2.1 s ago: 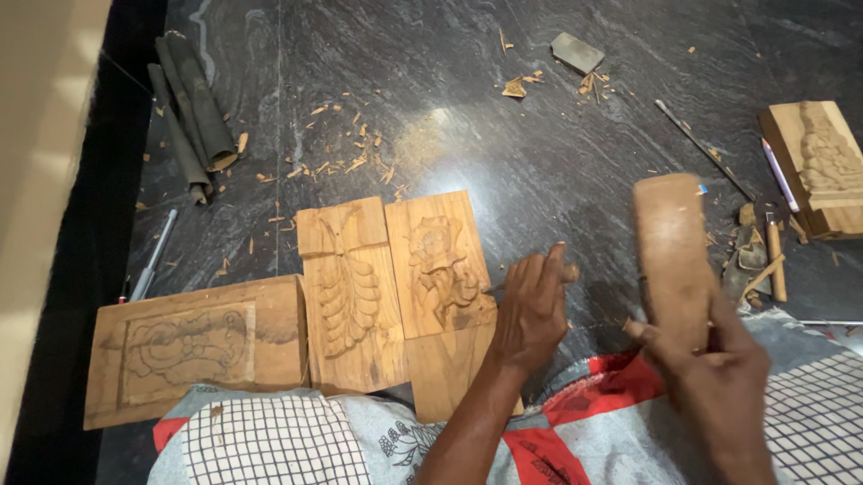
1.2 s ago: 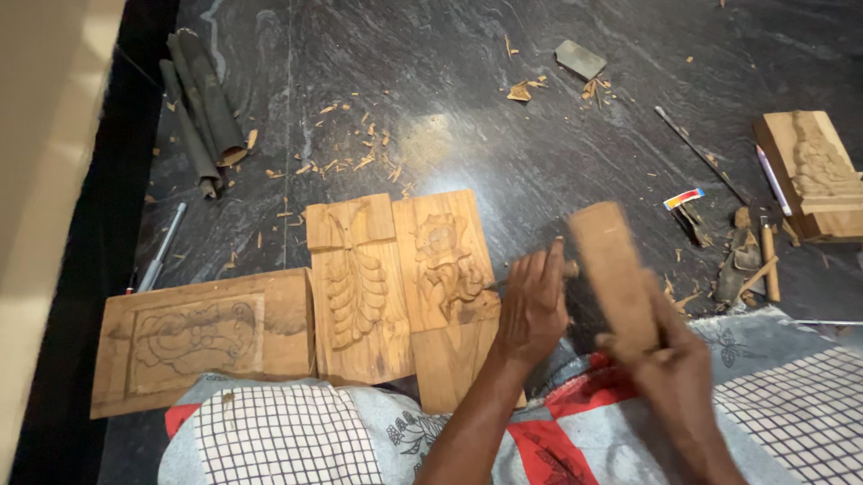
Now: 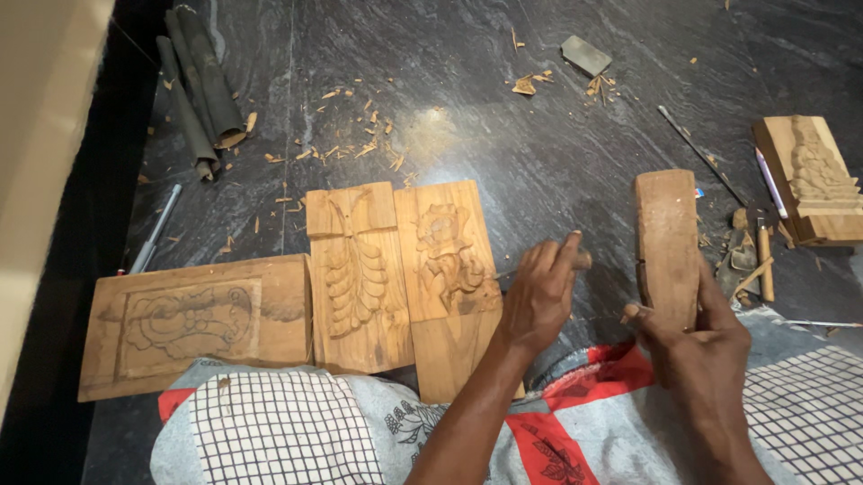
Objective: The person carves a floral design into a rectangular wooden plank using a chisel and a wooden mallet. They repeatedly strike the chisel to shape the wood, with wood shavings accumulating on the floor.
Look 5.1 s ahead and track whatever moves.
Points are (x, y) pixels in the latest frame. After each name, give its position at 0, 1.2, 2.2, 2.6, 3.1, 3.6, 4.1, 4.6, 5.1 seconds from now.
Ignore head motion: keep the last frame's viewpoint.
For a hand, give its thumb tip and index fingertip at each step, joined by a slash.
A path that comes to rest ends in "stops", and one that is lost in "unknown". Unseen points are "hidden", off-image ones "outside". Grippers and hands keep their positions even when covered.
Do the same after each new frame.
wooden block mallet: (669, 253) (621, 277) (653, 261) (657, 258) (632, 257) (628, 269) (631, 275) (672, 265) (632, 270)
left hand: (572, 271)/(579, 234) (568, 272)/(577, 247) (584, 276)/(593, 256) (575, 266)/(584, 243) (574, 265)/(580, 240) (570, 267)/(582, 250) (578, 279)/(579, 270) (582, 274)/(590, 240) (579, 262)/(583, 233)
right hand: (633, 310)/(684, 251) (617, 325)/(650, 267) (623, 314)/(655, 260) (627, 312)/(667, 256) (620, 320)/(665, 254) (610, 327)/(644, 265) (606, 334)/(642, 278) (631, 323)/(669, 265) (613, 331)/(670, 266)

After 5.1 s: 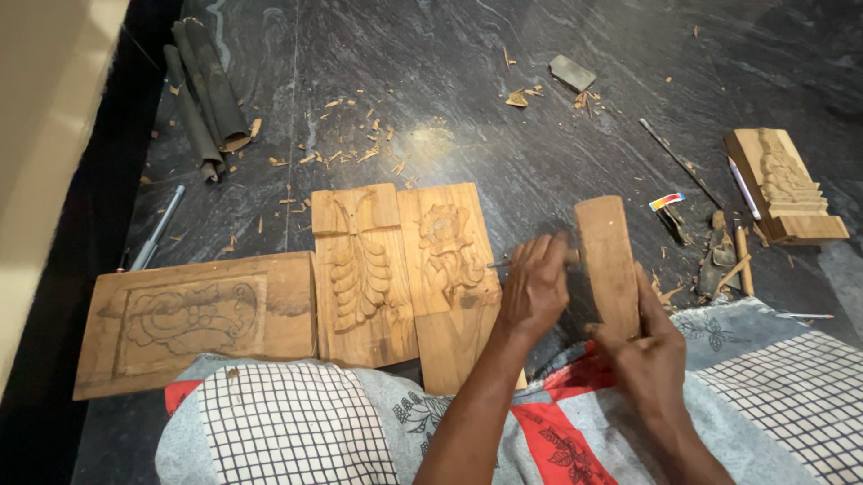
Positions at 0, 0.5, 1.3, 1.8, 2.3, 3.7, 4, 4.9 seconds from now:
wooden block mallet: (610, 269) (616, 265) (609, 274) (650, 259) (609, 270) (609, 267) (621, 268) (693, 265)
left hand: (561, 264)/(565, 237) (561, 267)/(569, 235) (558, 266)/(567, 242) (562, 269)/(570, 252) (559, 268)/(564, 260) (559, 260)/(564, 230) (558, 265)/(563, 232) (563, 269)/(570, 239)
right hand: (594, 325)/(642, 265) (597, 323)/(642, 264) (594, 326)/(633, 269) (625, 315)/(662, 256) (602, 325)/(634, 268) (601, 325)/(625, 264) (598, 324)/(624, 268) (652, 323)/(702, 268)

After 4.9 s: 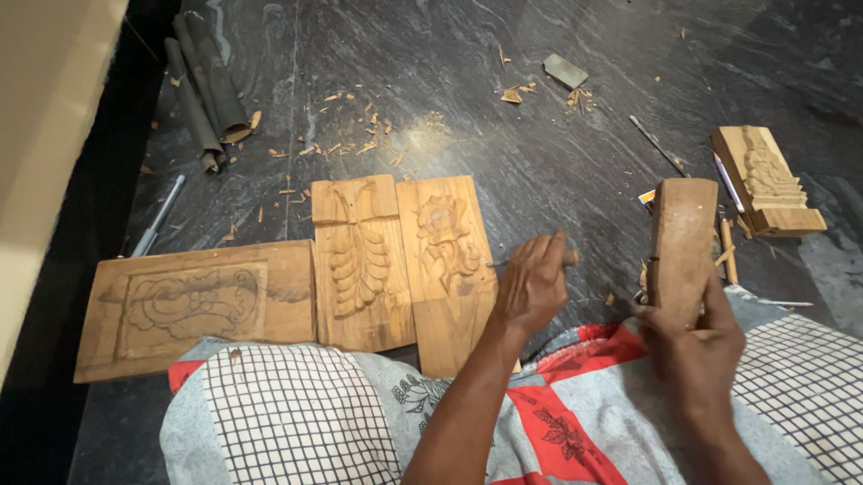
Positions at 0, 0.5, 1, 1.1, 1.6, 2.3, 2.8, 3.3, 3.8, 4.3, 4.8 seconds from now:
wooden block mallet: (681, 256) (621, 265) (665, 262) (627, 268) (638, 260) (615, 270) (624, 267) (624, 268) (618, 260) (610, 245) (535, 223)
wooden-handled carving chisel: (538, 260) (541, 262) (543, 261) (540, 260) (533, 257) (534, 264) (431, 216) (425, 224) (449, 223) (459, 226) (475, 237)
left hand: (556, 262)/(563, 233) (562, 267)/(568, 236) (561, 262)/(569, 233) (559, 261)/(568, 236) (551, 260)/(559, 232) (553, 269)/(556, 263) (453, 205)/(449, 198) (446, 234)/(447, 233) (470, 240)/(472, 238) (477, 240)/(472, 239) (486, 244)/(477, 251)
right hand: (643, 313)/(690, 259) (595, 319)/(627, 261) (628, 320)/(669, 263) (610, 325)/(644, 265) (612, 320)/(658, 263) (592, 330)/(627, 271) (598, 320)/(624, 264) (598, 318)/(628, 262) (592, 313)/(625, 255) (587, 303)/(644, 233) (561, 276)/(570, 206)

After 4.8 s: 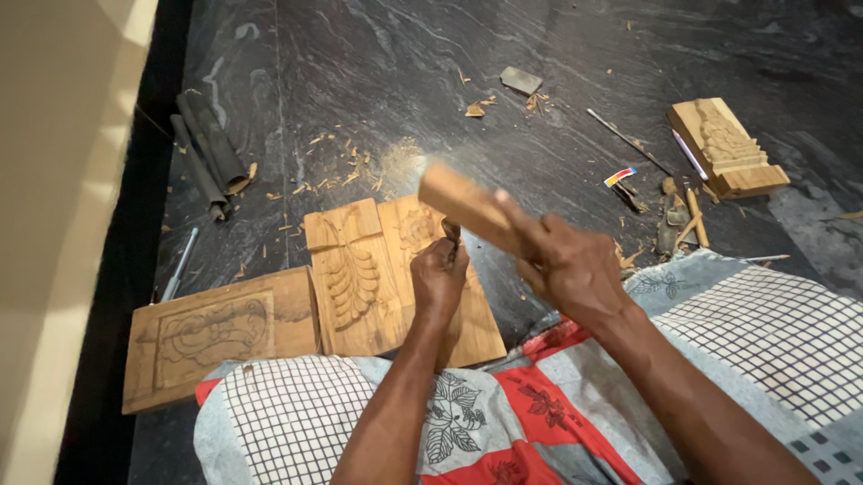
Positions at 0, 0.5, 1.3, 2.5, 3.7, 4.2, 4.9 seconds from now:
wooden block mallet: (483, 216) (546, 204) (498, 220) (491, 215) (494, 217) (557, 181) (502, 190)
wooden-handled carving chisel: (452, 240) (428, 233) (446, 236) (459, 237) (459, 241) (423, 231) (455, 238)
left hand: (462, 245)/(456, 252) (444, 242)/(448, 240) (457, 242)/(456, 244) (466, 244)/(461, 248) (465, 252)/(459, 251) (443, 242)/(444, 237) (462, 251)/(456, 253)
right hand: (519, 259)/(505, 196) (552, 265)/(581, 189) (532, 270)/(525, 203) (525, 261)/(510, 201) (530, 264)/(518, 203) (544, 244)/(578, 176) (518, 247)/(531, 176)

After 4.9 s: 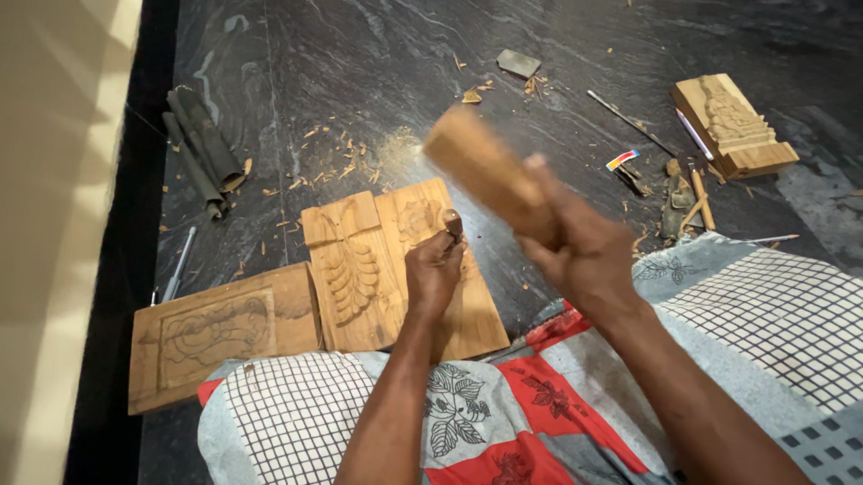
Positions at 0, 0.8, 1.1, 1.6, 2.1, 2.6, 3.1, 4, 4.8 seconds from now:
wooden block mallet: (496, 179) (552, 160) (546, 150) (477, 214) (524, 176) (511, 148) (518, 200) (527, 238) (522, 237)
wooden-handled carving chisel: (453, 230) (432, 227) (447, 231) (452, 242) (425, 227) (446, 233) (386, 221) (415, 256) (422, 272)
left hand: (461, 243)/(455, 245) (450, 242)/(451, 237) (460, 244)/(456, 241) (463, 248)/(457, 237) (444, 240)/(445, 234) (458, 245)/(454, 244) (414, 225)/(414, 223) (433, 258)/(431, 251) (444, 268)/(440, 263)
right hand: (515, 238)/(526, 163) (547, 232)/(579, 155) (543, 228)/(591, 136) (526, 249)/(500, 192) (548, 239)/(564, 156) (530, 222)/(555, 137) (553, 261)/(554, 184) (529, 286)/(546, 243) (527, 284)/(541, 244)

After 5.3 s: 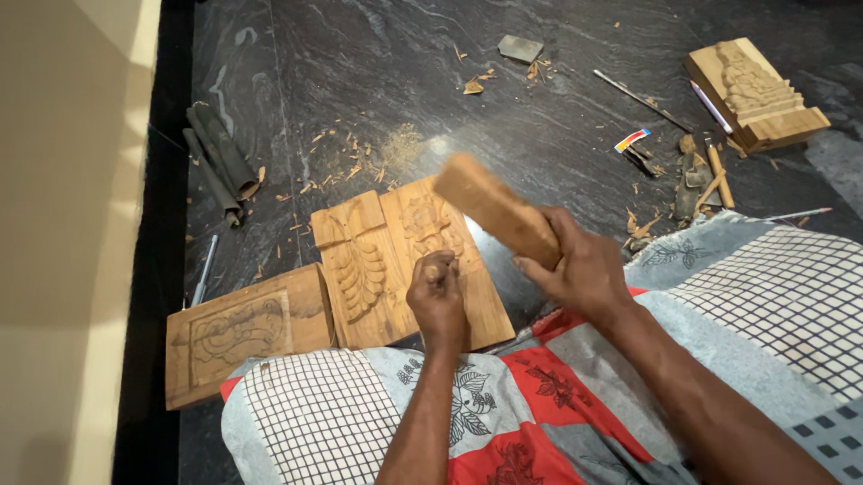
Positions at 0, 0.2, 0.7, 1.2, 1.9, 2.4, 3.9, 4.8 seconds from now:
wooden block mallet: (499, 213) (465, 261) (468, 311) (468, 305) (481, 318) (498, 296) (559, 225) (530, 243)
wooden-handled carving chisel: (436, 271) (442, 279) (444, 278) (448, 275) (458, 279) (457, 267) (425, 272) (401, 265)
left hand: (453, 264)/(452, 259) (457, 272)/(460, 264) (459, 276)/(458, 270) (456, 270)/(460, 273) (468, 274)/(464, 266) (470, 270)/(467, 262) (446, 259)/(443, 254) (419, 253)/(424, 253)
right hand: (522, 263)/(535, 209) (517, 281)/(496, 232) (524, 335)/(487, 290) (516, 338)/(490, 290) (536, 325)/(513, 284) (569, 318)/(535, 273) (564, 279)/(584, 233) (522, 286)/(530, 281)

